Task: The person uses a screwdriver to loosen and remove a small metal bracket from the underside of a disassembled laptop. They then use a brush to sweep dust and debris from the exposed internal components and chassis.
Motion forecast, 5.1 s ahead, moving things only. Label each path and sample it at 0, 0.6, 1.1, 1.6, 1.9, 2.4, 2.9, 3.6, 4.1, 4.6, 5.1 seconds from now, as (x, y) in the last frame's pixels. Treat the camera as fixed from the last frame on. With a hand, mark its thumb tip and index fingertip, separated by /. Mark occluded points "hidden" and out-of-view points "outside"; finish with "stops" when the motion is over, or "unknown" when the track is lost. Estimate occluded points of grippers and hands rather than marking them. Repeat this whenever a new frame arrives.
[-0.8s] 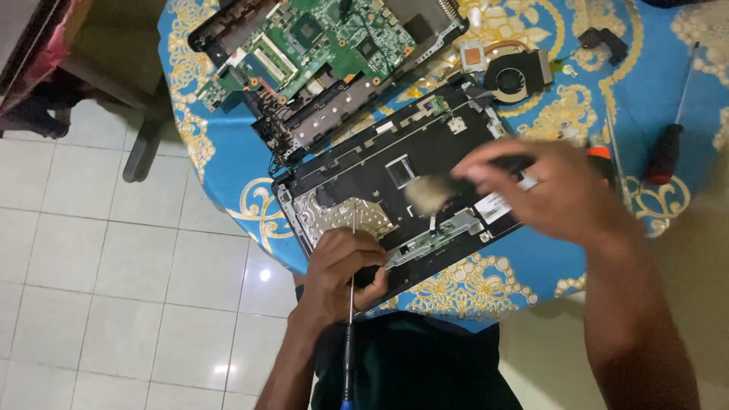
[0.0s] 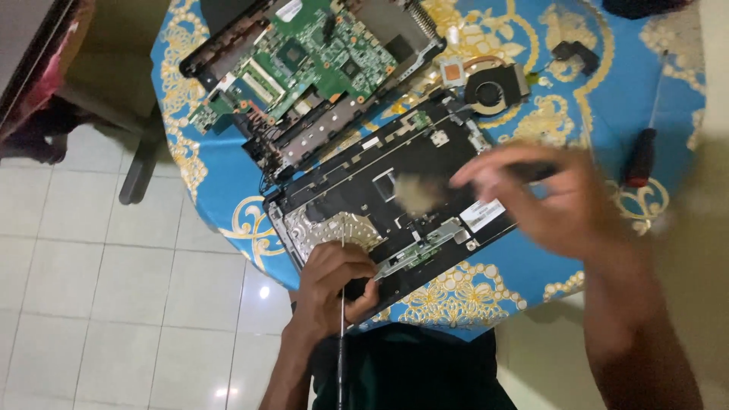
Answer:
black-handled paint brush: (478, 182) (501, 168) (576, 142) (580, 194) (592, 196) (614, 209) (632, 243) (559, 289) (494, 331) (536, 276) (486, 304)
right hand: (488, 167)/(470, 173) (513, 152)/(494, 159) (570, 137)/(552, 139) (604, 177)/(581, 177) (609, 193)/(589, 189) (647, 195)/(619, 197) (656, 232)/(638, 224) (588, 285)/(561, 286) (508, 330)/(488, 328) (562, 274)/(549, 278) (520, 295)/(510, 298)

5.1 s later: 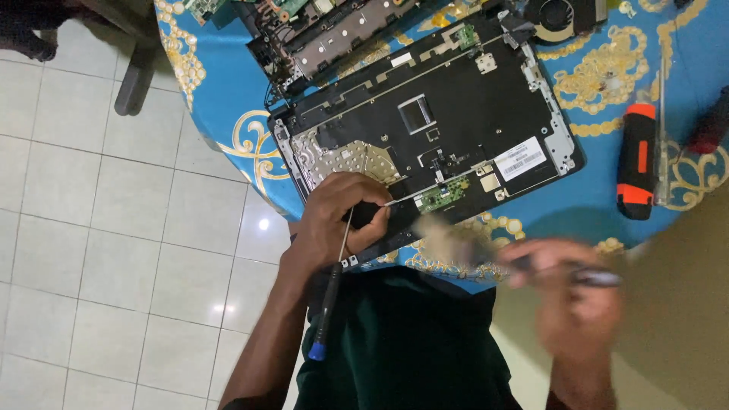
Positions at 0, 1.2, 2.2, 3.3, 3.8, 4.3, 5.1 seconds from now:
black-handled paint brush: (513, 261) (488, 274) (520, 243) (533, 266) (489, 262) (409, 313) (538, 263)
blue-capped black screwdriver: (336, 271) (339, 271) (339, 266) (340, 267) (329, 260) (323, 253) (328, 258)
right hand: (556, 255)/(542, 257) (525, 272)/(506, 279) (566, 249)/(554, 251) (552, 249)/(526, 265) (521, 268)/(515, 268) (438, 320)/(423, 327) (579, 284)/(567, 275)

